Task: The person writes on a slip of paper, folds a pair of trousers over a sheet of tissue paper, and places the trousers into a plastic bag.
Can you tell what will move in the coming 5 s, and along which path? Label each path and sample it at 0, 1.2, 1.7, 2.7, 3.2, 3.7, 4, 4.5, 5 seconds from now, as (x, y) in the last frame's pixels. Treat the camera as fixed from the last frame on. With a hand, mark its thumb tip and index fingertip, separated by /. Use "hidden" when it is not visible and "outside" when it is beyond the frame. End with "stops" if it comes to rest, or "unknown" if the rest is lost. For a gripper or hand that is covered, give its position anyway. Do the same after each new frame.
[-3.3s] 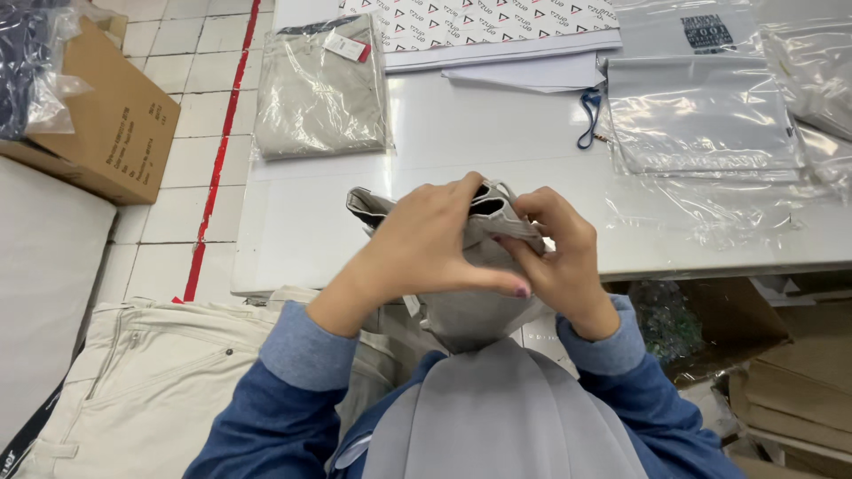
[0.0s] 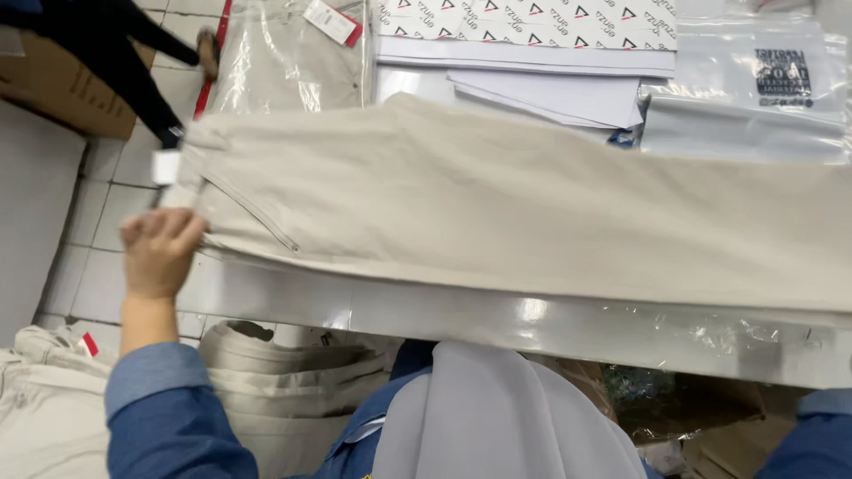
beige trousers: (479, 206) (477, 208) (476, 202) (476, 202) (475, 176) (498, 175) stops
long white tissue paper sheet: hidden (522, 50) (511, 78) (425, 262) (434, 243) (434, 244) (424, 235) (417, 234) (437, 245)
left hand: (186, 232)/(195, 235) (429, 200)/(425, 169) (446, 129)/(436, 131) (220, 242)/(154, 244) (239, 99)/(231, 93) (265, 234)/(249, 237) (238, 222)/(233, 222) (241, 212)/(228, 209) (284, 173)/(267, 151)
right hand: (813, 367)/(811, 357) (531, 69)/(552, 31) (520, 138)/(514, 132) (601, 269)/(613, 249) (635, 129)/(632, 123) (607, 279)/(635, 292) (601, 283)/(617, 291) (598, 294)/(627, 292) (657, 238)/(670, 248)

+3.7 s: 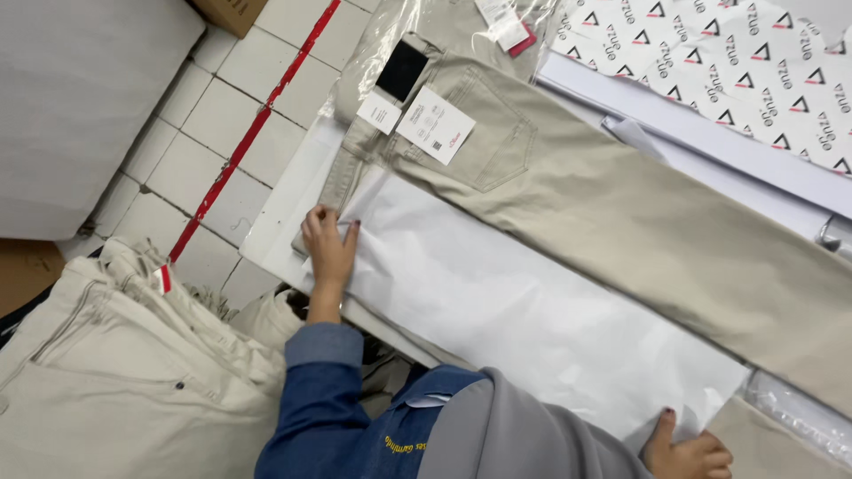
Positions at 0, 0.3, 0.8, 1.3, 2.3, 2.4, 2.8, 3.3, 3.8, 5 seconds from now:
beige trousers: (599, 226) (599, 226) (599, 226) (599, 226) (599, 226) (599, 226) (599, 226) (599, 226) (599, 226) (678, 329)
long white tissue paper sheet: (526, 313) (521, 302) (517, 303) (528, 315) (487, 312) (490, 314) (535, 313) (509, 310) (503, 310) (483, 325)
left hand: (358, 224)/(341, 219) (337, 202)/(332, 199) (345, 196)/(333, 189) (404, 179)/(396, 149) (317, 241)/(306, 240) (314, 243)/(307, 242) (295, 181)/(290, 181) (321, 237)/(300, 229) (373, 255)/(345, 231) (344, 157)/(336, 166)
right hand: (687, 413)/(712, 440) (679, 417)/(694, 433) (677, 437)/(713, 453) (772, 406)/(782, 422) outside outside outside (668, 472)/outside (636, 462)/(663, 445) outside

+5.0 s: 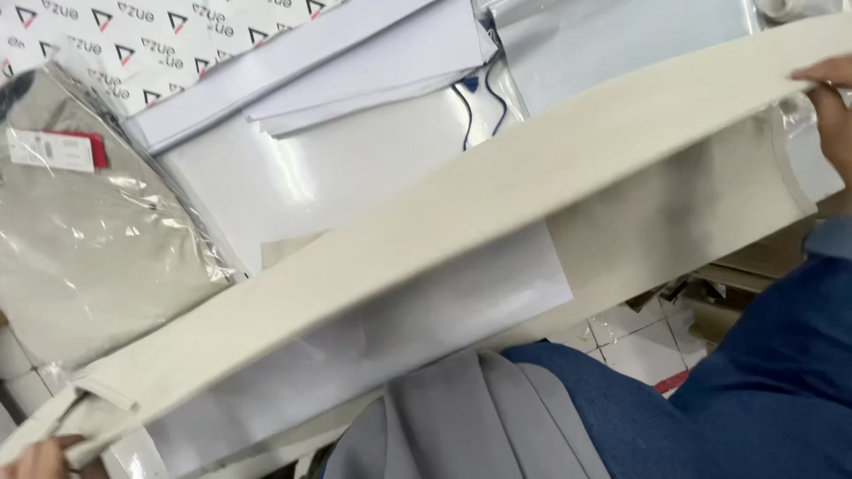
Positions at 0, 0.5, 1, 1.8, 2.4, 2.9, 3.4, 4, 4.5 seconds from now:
beige trousers: (453, 220) (475, 299) (434, 309) stops
short white tissue paper sheet: (373, 73) (373, 73) (373, 73) (373, 73) (349, 76) (430, 206) (295, 363) (274, 378) (270, 379)
left hand: (79, 437)/(89, 444) outside (191, 464)/outside (333, 266)/(294, 238) (334, 270)/(290, 242) (354, 189)/(324, 175) (243, 450)/(229, 443) (186, 468)/(185, 454) (202, 452)/(165, 462)
right hand: (808, 79)/(792, 78) (757, 255)/(740, 229) (741, 196)/(787, 173) (407, 73)/(396, 52) (399, 54)/(394, 52) (465, 309)/(454, 297) (412, 364)/(418, 320) (417, 340)/(421, 336) (410, 367)/(420, 344)

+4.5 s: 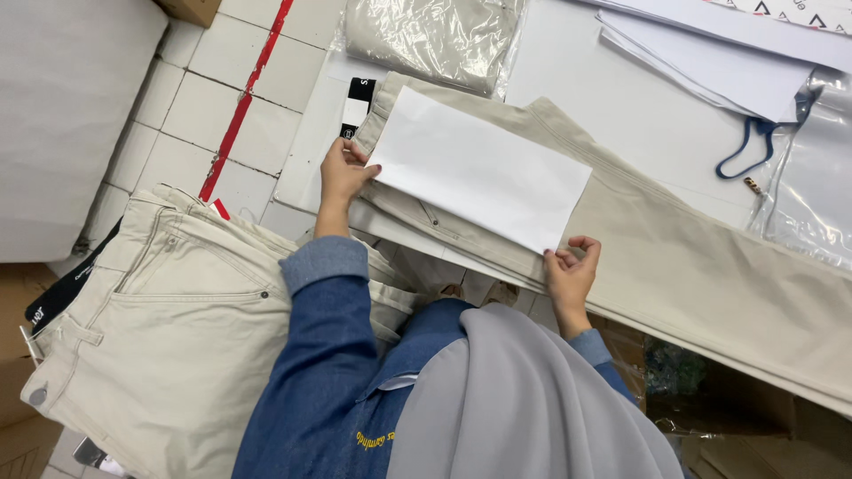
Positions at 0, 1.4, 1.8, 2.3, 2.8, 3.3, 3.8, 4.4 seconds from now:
beige trousers: (632, 253) (610, 261) (630, 234) (585, 204) (573, 213) (573, 212) (596, 215) (595, 211)
short white tissue paper sheet: (479, 169) (459, 179) stops
left hand: (385, 172)/(363, 154) (533, 221)/(531, 180) (557, 249)/(576, 213) (552, 240)/(564, 203) (559, 243)/(553, 203) (547, 233)/(561, 208) (565, 213)/(543, 193) (525, 190)/(514, 157)
right hand: (548, 260)/(575, 250) outside (761, 319)/(780, 299) (600, 238)/(596, 216) (602, 192)/(605, 187) (744, 234)/(748, 230) (570, 296)/(585, 257) (591, 279)/(587, 264)

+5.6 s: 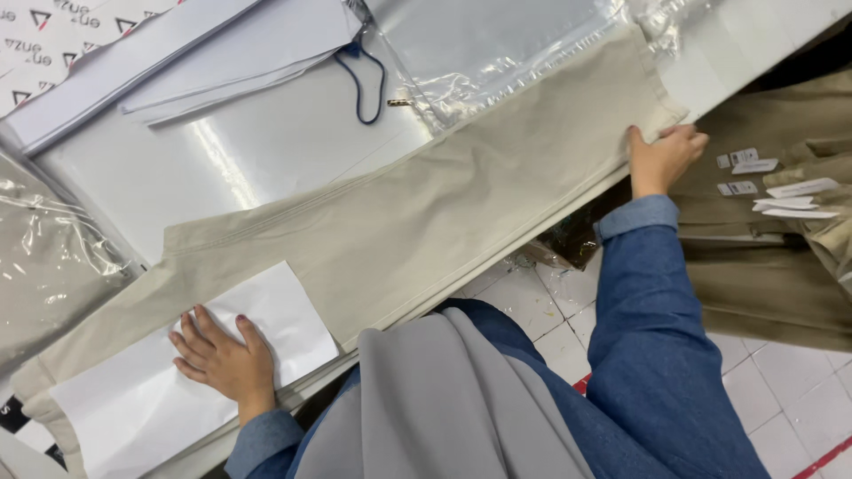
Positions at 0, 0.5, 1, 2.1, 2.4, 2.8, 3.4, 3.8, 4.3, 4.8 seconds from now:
beige trousers: (379, 246) (382, 237) (385, 245) (304, 279) (305, 281) (283, 275) (241, 321) (365, 245) (361, 240) (323, 243)
left hand: (239, 328)/(198, 316) (239, 324)/(196, 315) (248, 327)/(198, 315) (298, 330)/(274, 299) (309, 332)/(296, 301) (174, 333)/(154, 317) (99, 422)/(40, 451) (327, 307)/(305, 274) (295, 299)/(247, 283) (421, 264)/(419, 223)
right hand: (630, 137)/(676, 139) (599, 180)/(610, 193) (650, 147)/(668, 181) (340, 342)/(327, 318) (396, 218)/(387, 169) (323, 367)/(285, 345) (323, 305)/(292, 302) (456, 239)/(454, 204) (484, 199)/(476, 178) (431, 240)/(439, 193)

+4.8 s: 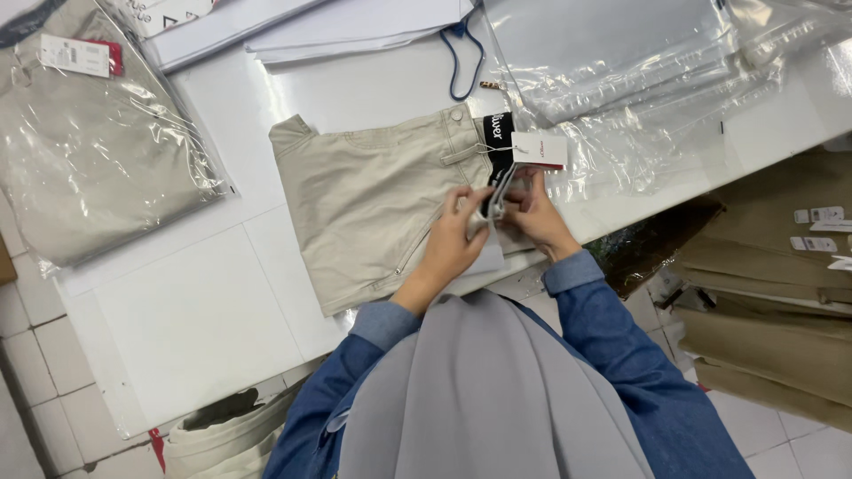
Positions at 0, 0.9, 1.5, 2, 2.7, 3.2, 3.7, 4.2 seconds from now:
beige trousers: (393, 206) (393, 201) (391, 196) (383, 221) stops
clear plastic bag: (606, 53) (606, 53) (606, 53) (606, 53) outside outside (359, 243) (269, 215)
left hand: (488, 238)/(497, 196) (494, 213)/(519, 203) (364, 162)/(330, 147) (386, 237)/(361, 213) (402, 236)/(379, 209) (432, 200)/(416, 163) (304, 251)/(295, 258) (394, 318)/(376, 298)
right hand: (497, 221)/(515, 178) (502, 105)/(510, 109) (418, 145)/(413, 146) (421, 229)/(401, 219) (569, 66)/(568, 75) (498, 61)/(491, 62) (425, 179)/(420, 154) (261, 162)/(254, 113)

